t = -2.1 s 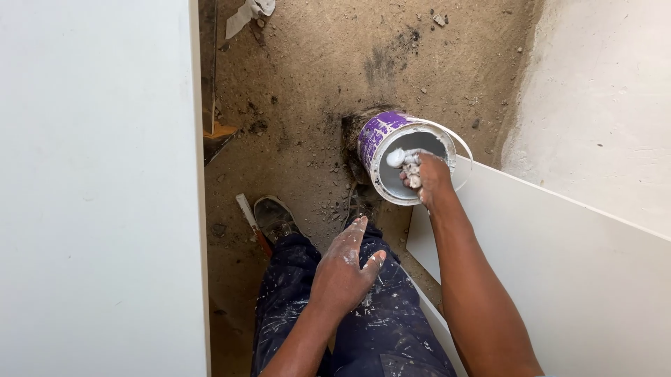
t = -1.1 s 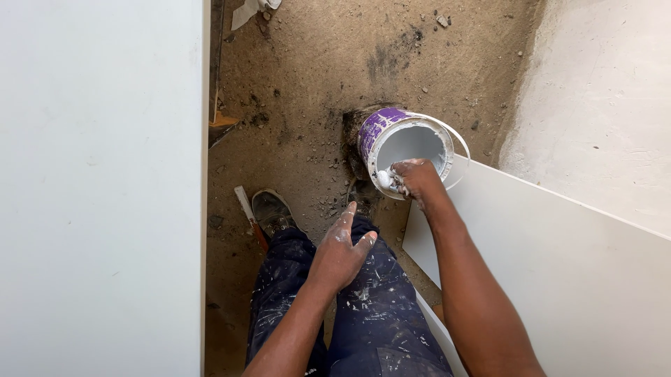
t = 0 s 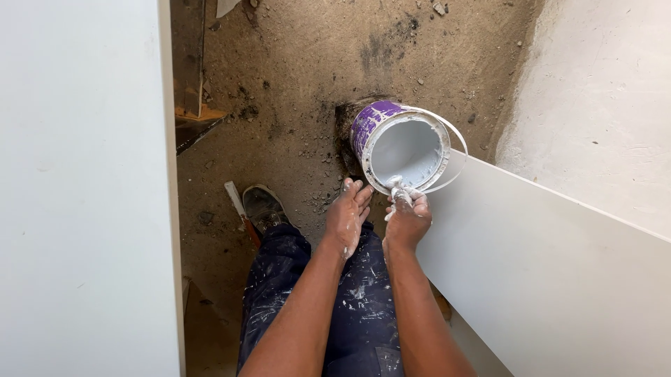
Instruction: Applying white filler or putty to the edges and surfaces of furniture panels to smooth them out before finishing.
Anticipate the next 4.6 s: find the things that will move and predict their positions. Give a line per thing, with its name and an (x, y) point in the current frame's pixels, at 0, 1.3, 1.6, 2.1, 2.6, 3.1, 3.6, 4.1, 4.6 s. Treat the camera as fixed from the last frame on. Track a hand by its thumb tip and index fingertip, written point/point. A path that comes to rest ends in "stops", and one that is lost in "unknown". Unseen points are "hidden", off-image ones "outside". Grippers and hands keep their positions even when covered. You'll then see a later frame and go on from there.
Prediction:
wadded cloth rag coated in white filler: (398, 191) (397, 178) (391, 168) (385, 166) (343, 188) (195, 171) (190, 46) outside (169, 38)
left hand: (348, 181)/(360, 182) (340, 174)/(353, 173) (340, 172)/(352, 170) (338, 172)/(354, 171) (291, 220)/(297, 198) outside outside outside outside
right hand: (394, 194)/(400, 193) (399, 175)/(398, 172) (395, 163)/(392, 164) (389, 162)/(388, 164) (349, 179)/(341, 175) (187, 175)/(191, 163) (192, 47)/(223, 43) outside outside/(182, 55)

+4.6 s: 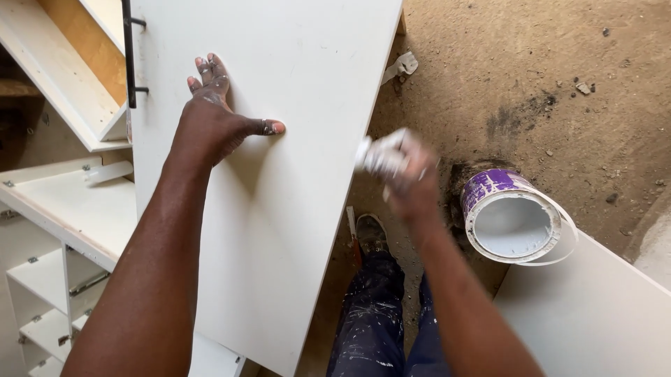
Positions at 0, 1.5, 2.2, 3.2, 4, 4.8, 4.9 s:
wadded cloth rag coated in white filler: (373, 157) (329, 293) (317, 323) (460, 303) (516, 197) (513, 239) (509, 242)
left hand: (284, 127)/(208, 53) (296, 243)/(232, 188) (307, 264)/(243, 220) (315, 326)/(292, 304) (464, 277)/(454, 252) (459, 267)/(461, 248) (456, 262)/(466, 246)
right hand: (376, 148)/(374, 160) (331, 290)/(329, 294) (321, 325)/(316, 323) (459, 308)/(463, 302) (517, 204)/(521, 203) (518, 240)/(517, 237) (514, 244)/(512, 241)

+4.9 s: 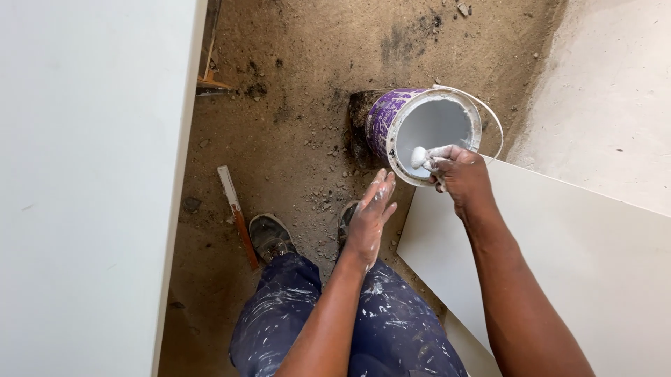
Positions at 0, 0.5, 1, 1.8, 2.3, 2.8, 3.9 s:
wadded cloth rag coated in white filler: (426, 161) (422, 164) (416, 158) (373, 254) (384, 240) (404, 164) (218, 284)
left hand: (383, 184)/(383, 171) (364, 186)/(381, 175) (360, 196)/(379, 179) (300, 315)/(307, 293) (296, 252)/(301, 227) (342, 214)/(339, 190) outside/(36, 361)
right hand: (431, 162)/(428, 160) (429, 151)/(425, 159) (424, 150)/(422, 158) (379, 232)/(355, 228) (396, 225)/(366, 212) (406, 162)/(405, 162) (220, 295)/(224, 269)

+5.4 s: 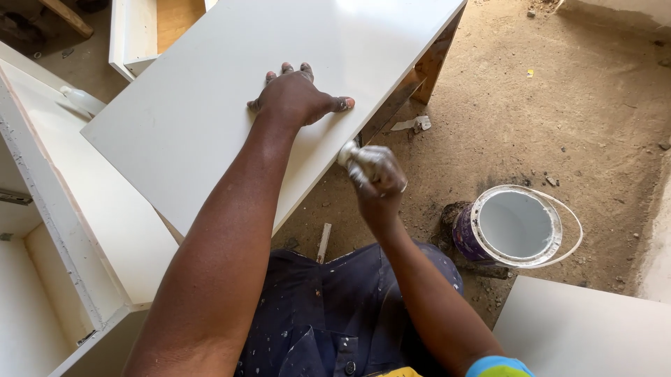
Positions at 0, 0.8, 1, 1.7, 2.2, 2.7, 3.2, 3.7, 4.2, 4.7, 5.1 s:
wadded cloth rag coated in white filler: (353, 158) (359, 153) (325, 197) (306, 218) (258, 274) (246, 293) (249, 297) (269, 282) (458, 199) (499, 213) (503, 217)
left hand: (354, 101)/(302, 65) (349, 114)/(296, 62) (334, 126)/(294, 70) (304, 176)/(261, 119) (310, 173)/(262, 119) (315, 171)/(266, 122) (322, 170)/(268, 123) (300, 155)/(270, 141) (408, 199)/(404, 181) (461, 253)/(464, 234) (413, 227)/(416, 209)
right hand: (358, 158)/(357, 161) (357, 148)/(352, 151) (328, 200)/(336, 192) (310, 210)/(306, 222) (257, 275)/(263, 275) (240, 293)/(243, 290) (237, 304)/(242, 298) (270, 287)/(271, 275) (461, 207)/(464, 198) (488, 222)/(487, 217) (491, 222)/(493, 224)

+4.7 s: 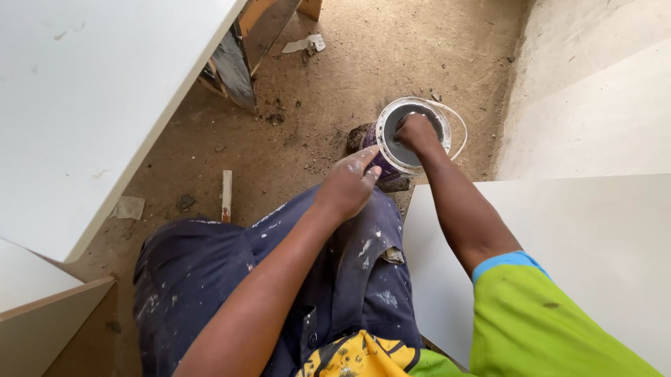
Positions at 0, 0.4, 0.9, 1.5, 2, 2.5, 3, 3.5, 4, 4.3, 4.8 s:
wadded cloth rag coated in white filler: (402, 130) (405, 132) (410, 136) (404, 148) (283, 162) (199, 207) (161, 222) (165, 177) (164, 190) (175, 154) (210, 79)
left hand: (380, 168)/(379, 149) (330, 148)/(329, 129) (307, 156)/(307, 136) (257, 163)/(260, 149) (137, 183)/(146, 170) (21, 214)/(20, 209) (30, 201)/(51, 199) (33, 207)/(56, 206) (33, 208)/(57, 206) (40, 201)/(60, 202) (42, 205)/(59, 200)
right hand: (393, 140)/(391, 135) (395, 140)/(397, 141) (417, 122)/(413, 133) (405, 128)/(407, 139) (291, 153)/(276, 142) (203, 197)/(191, 179) (162, 227)/(160, 209) (170, 181)/(181, 182) (169, 190)/(172, 197) (177, 145)/(181, 156) (213, 73)/(213, 83)

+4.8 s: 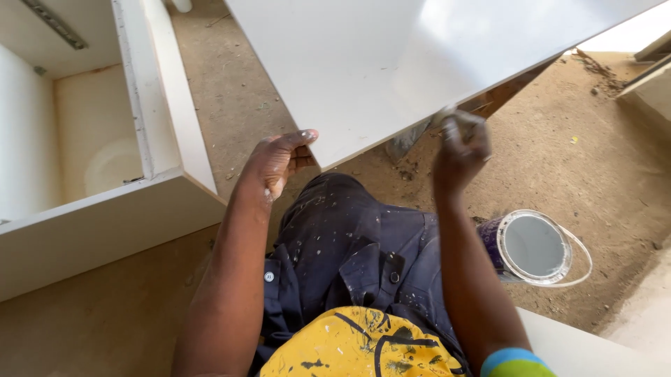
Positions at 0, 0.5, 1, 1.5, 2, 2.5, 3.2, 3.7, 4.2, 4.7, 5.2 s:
wadded cloth rag coated in white filler: (446, 118) (319, 189) (490, 101) (397, 146) (441, 130) (376, 170) (312, 204) (423, 131) (319, 192) (411, 186) (461, 197)
left hand: (316, 134)/(314, 138) (316, 133)/(316, 137) (315, 136)/(313, 139) (315, 133)/(315, 137) (315, 135)/(316, 139) (316, 135)/(316, 139) (321, 131)/(319, 137) (316, 131)/(309, 134) (297, 112)/(301, 127) (358, 171)/(361, 173) (410, 188)/(418, 174)
right hand: (448, 116)/(448, 120) (315, 190)/(320, 187) (489, 102)/(493, 99) (400, 144)/(403, 142) (445, 135)/(448, 129) (386, 163)/(375, 159) (315, 200)/(317, 199) (431, 136)/(434, 129) (318, 202)/(319, 184) (420, 184)/(416, 178) (468, 200)/(462, 190)

